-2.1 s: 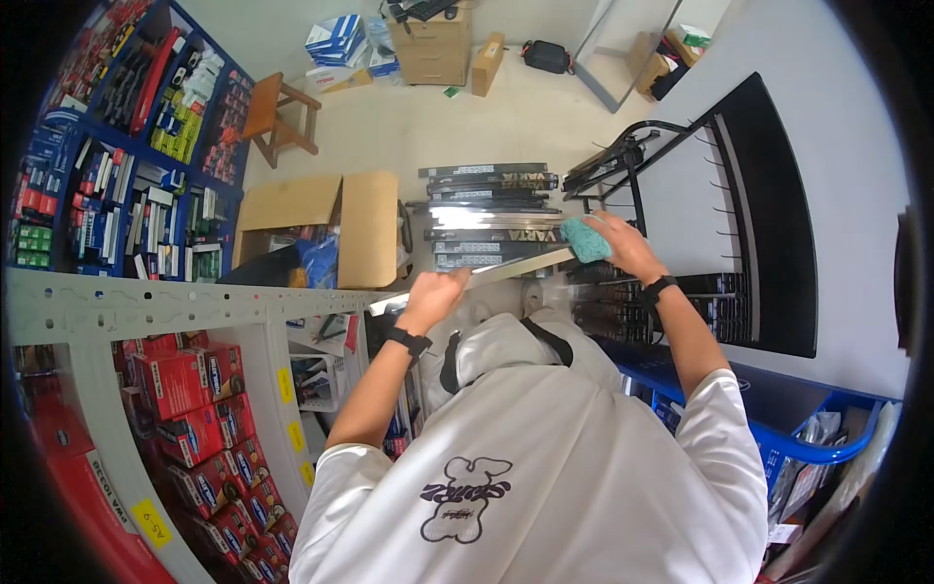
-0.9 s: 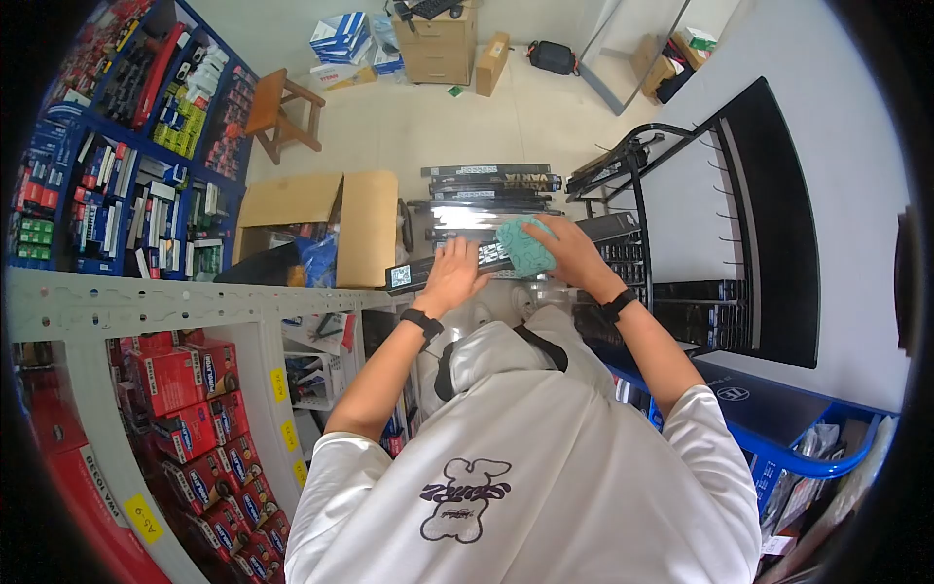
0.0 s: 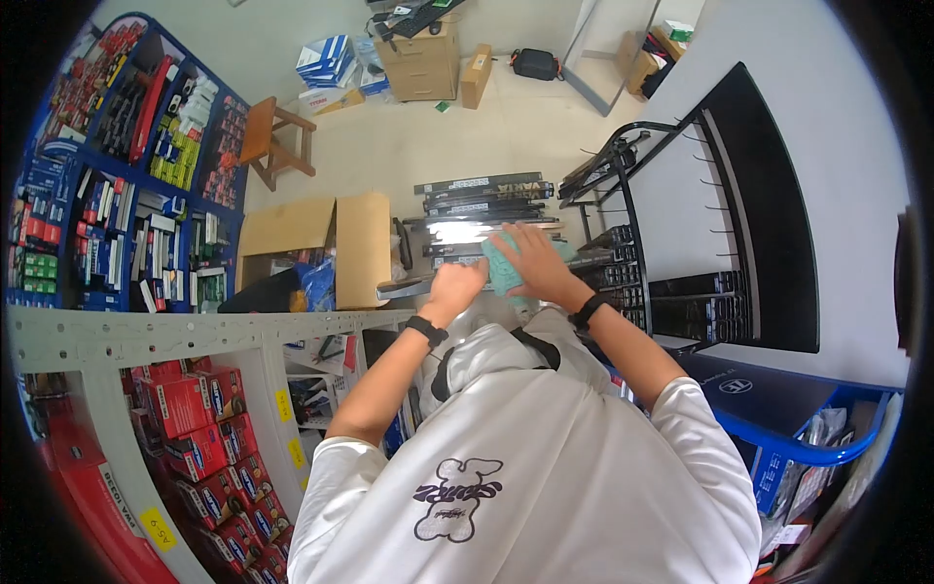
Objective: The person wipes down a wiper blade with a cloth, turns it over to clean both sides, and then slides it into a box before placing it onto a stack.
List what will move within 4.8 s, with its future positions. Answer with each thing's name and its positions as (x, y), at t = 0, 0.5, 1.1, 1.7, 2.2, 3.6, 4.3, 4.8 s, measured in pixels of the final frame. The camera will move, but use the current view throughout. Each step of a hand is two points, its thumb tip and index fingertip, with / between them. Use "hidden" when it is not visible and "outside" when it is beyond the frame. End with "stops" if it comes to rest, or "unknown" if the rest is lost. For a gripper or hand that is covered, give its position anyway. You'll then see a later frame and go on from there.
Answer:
green cleaning cloth: (504, 263) (529, 243) (561, 228) (504, 235) (580, 232) (605, 177) (608, 186) (608, 186)
long black wiper blade box: (499, 273) (495, 265) (478, 260) (500, 252) (506, 259) (518, 218) (544, 209) (542, 239)
left hand: (474, 273)/(477, 261) (467, 265)/(469, 262) (455, 258)/(461, 246) (467, 260)/(471, 243) (475, 267)/(489, 247) (488, 241)/(490, 215) (501, 239)/(512, 202) (505, 271)/(513, 233)
right hand: (515, 280)/(494, 232) (551, 248)/(526, 227) (582, 232)/(560, 213) (512, 247)/(492, 237) (592, 241)/(577, 220) (603, 208)/(601, 178) (541, 222)/(548, 206) (523, 252)/(533, 245)

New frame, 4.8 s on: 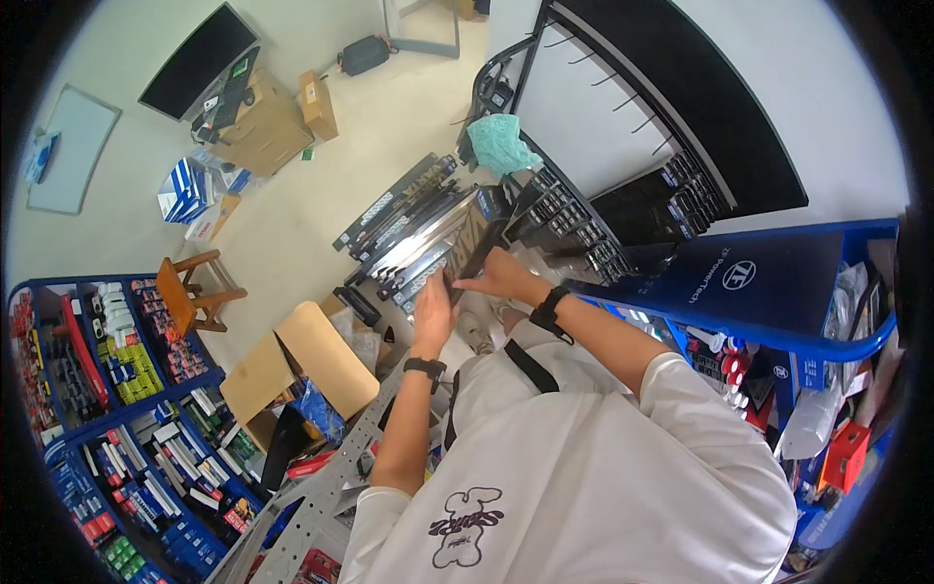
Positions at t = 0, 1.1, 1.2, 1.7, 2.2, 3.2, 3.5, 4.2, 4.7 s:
long black wiper blade box: (470, 251) (491, 297) (499, 293) (513, 278) (537, 255) (558, 238) (558, 237) hidden hidden
left hand: (456, 299)/(439, 264) (490, 308)/(482, 281) (493, 304)/(483, 279) (493, 293)/(484, 269) (494, 290)/(495, 273) (488, 290)/(488, 281) (487, 290)/(486, 282) (447, 296)/(448, 291) (429, 309)/(425, 303)
right hand: (460, 282)/(464, 264) (493, 314)/(489, 275) (495, 310)/(495, 270) (526, 276)/(527, 272) (543, 252)/(546, 255) (553, 239)/(561, 243) (557, 236)/(560, 241) (525, 245)/(535, 248) (497, 267)/(502, 263)

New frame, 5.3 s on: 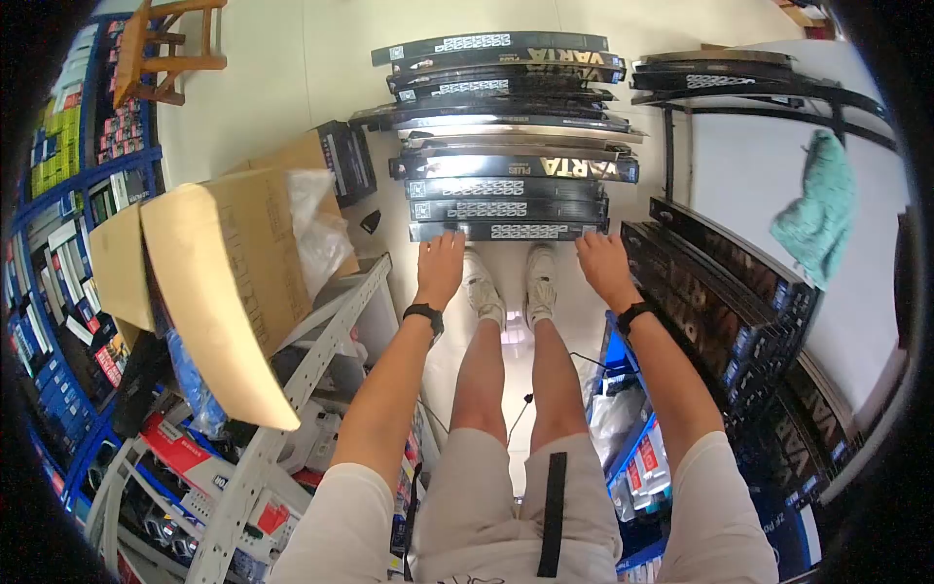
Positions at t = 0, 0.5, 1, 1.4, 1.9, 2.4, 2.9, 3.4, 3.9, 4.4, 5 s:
green cleaning cloth: (817, 209) (817, 209) (817, 209) (817, 209) (817, 209) (817, 209) (824, 192) (784, 168) (836, 289) (618, 543) outside
long black wiper blade box: (511, 231) (507, 232) (509, 233) (508, 249) (506, 268) (514, 268) (537, 294) (541, 300) (533, 319) (540, 505) outside
left hand: (452, 247)/(458, 236) (464, 231)/(471, 218) (480, 233)/(487, 218) (480, 265)/(485, 239) (476, 300)/(471, 276) (472, 332)/(461, 303) (478, 380)/(467, 338) (464, 405)/(457, 358) (441, 420)/(432, 380) (431, 493)/(470, 463) outside
right hand: (586, 251)/(580, 244) (563, 219)/(557, 213) (563, 222)/(560, 215) (560, 232)/(556, 227) (561, 255)/(557, 248) (620, 260)/(618, 251) (803, 234)/(826, 211) (793, 190)/(827, 158) (841, 334)/(899, 282) (625, 546)/outside outside

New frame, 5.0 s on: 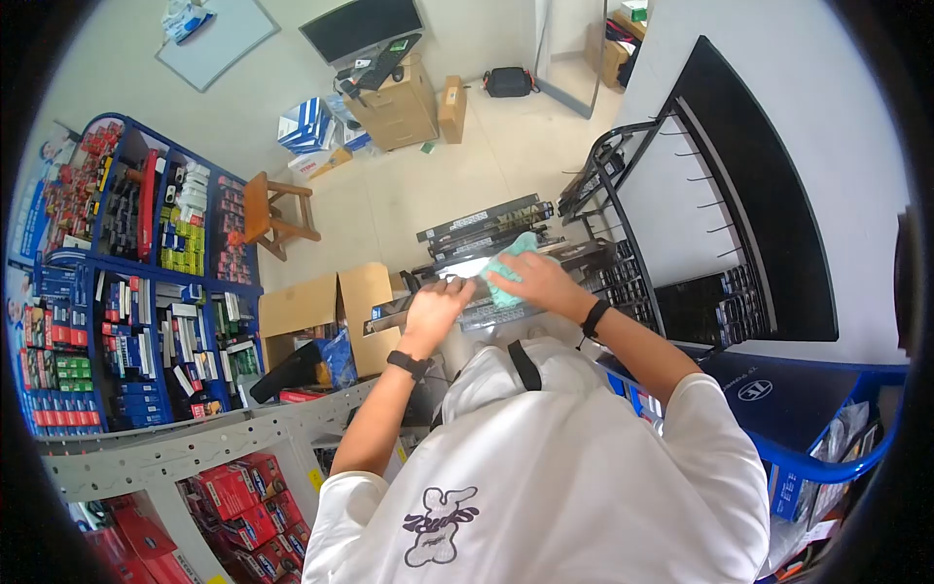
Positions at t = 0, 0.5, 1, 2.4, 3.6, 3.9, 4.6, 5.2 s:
green cleaning cloth: (506, 272) (586, 265) (536, 253) (600, 239) (516, 281) (502, 266) (575, 257) (531, 266)
long black wiper blade box: (485, 289) (482, 277) (495, 266) (500, 268) (511, 275) (507, 269) (491, 276) (499, 270)
left hand: (458, 299)/(466, 285) (438, 294)/(450, 279) (463, 271)/(473, 256) (476, 283)/(461, 260) (476, 286)/(478, 275) (478, 279)/(475, 281) (460, 281)/(460, 279) (481, 269)/(491, 246)
right hand: (515, 285)/(488, 274) (600, 264)/(578, 239) (550, 262)/(524, 240) (613, 247)/(596, 227) (532, 287)/(519, 231) (520, 282)/(497, 240) (592, 260)/(573, 237) (552, 272)/(529, 245)

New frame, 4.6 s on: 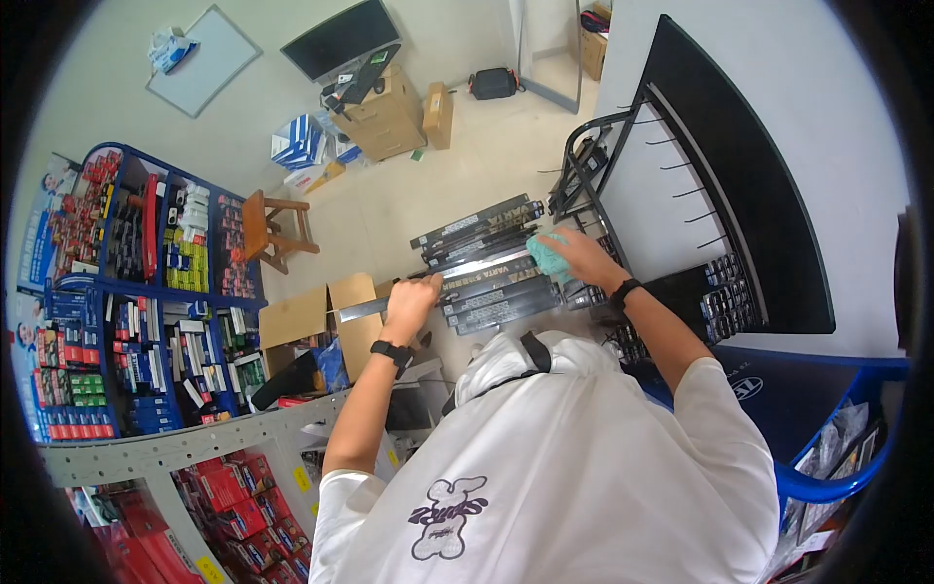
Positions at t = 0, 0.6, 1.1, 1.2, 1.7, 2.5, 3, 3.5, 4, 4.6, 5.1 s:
green cleaning cloth: (549, 255) (501, 267) (480, 271) (477, 268) (478, 270) (459, 258) (461, 276) (541, 254) (532, 260) (472, 278) (484, 283)
long black wiper blade box: (460, 280) (465, 274) (406, 256) (405, 247) (462, 252) (449, 268) (460, 284) (450, 283) (435, 285) (450, 287) (453, 294)
left hand: (430, 287)/(430, 285) (448, 274)/(456, 251) (456, 289)/(450, 272) (456, 286)/(446, 270) (453, 275)/(441, 257) (448, 275)/(436, 269) (439, 288)/(440, 286) (429, 287)/(428, 285) (416, 289)/(412, 284) (441, 296)/(432, 282) (442, 308)/(432, 282)
right hand: (564, 258)/(540, 237) (520, 273)/(492, 248) (489, 279)/(471, 238) (484, 278)/(469, 233) (482, 275)/(478, 229) (478, 266)/(449, 227) (487, 282)/(449, 261) (566, 260)/(532, 236) (551, 266)/(517, 240) (490, 279)/(458, 269) (504, 292)/(480, 258)

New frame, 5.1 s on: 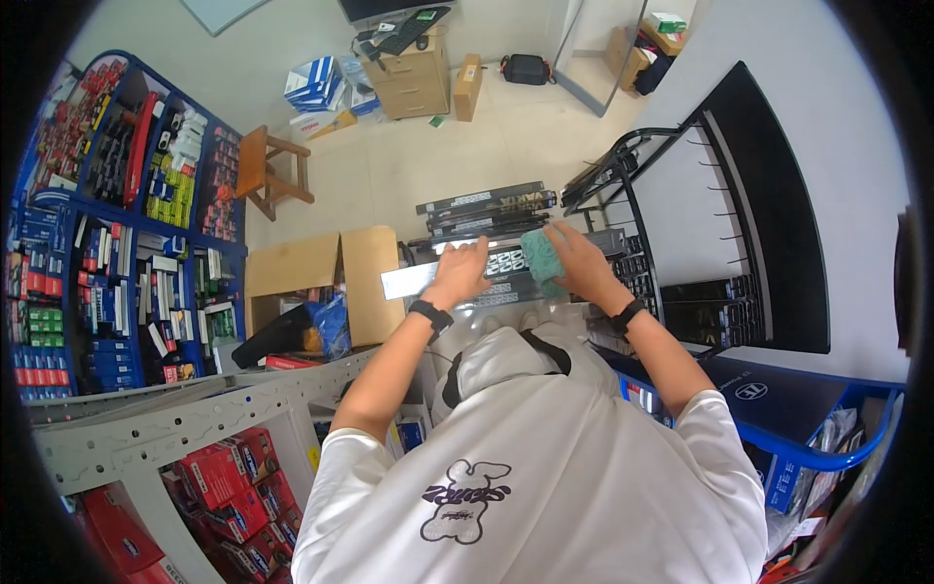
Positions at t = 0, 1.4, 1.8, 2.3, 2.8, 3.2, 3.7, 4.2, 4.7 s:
green cleaning cloth: (541, 257) (586, 256) (590, 247) (520, 252) (594, 252) (574, 255) (567, 213) (601, 183) (602, 189)
long black wiper blade box: (504, 263) (499, 270) (494, 266) (503, 270) (507, 271) (511, 271) (508, 254) (505, 238) (512, 237)
left hand: (485, 276)/(479, 247) (484, 265)/(483, 263) (480, 260)/(481, 255) (480, 265)/(479, 260) (469, 276)/(479, 258) (481, 287)/(486, 268) (480, 275)/(475, 259) (478, 264)/(465, 252) (489, 261)/(477, 248)
right hand: (557, 270)/(545, 230) (609, 262)/(590, 235) (613, 263)/(592, 231) (537, 262)/(517, 246) (613, 264)/(594, 241) (597, 268)/(573, 244) (587, 226)/(571, 195) (605, 204)/(616, 166) (610, 203)/(608, 176)

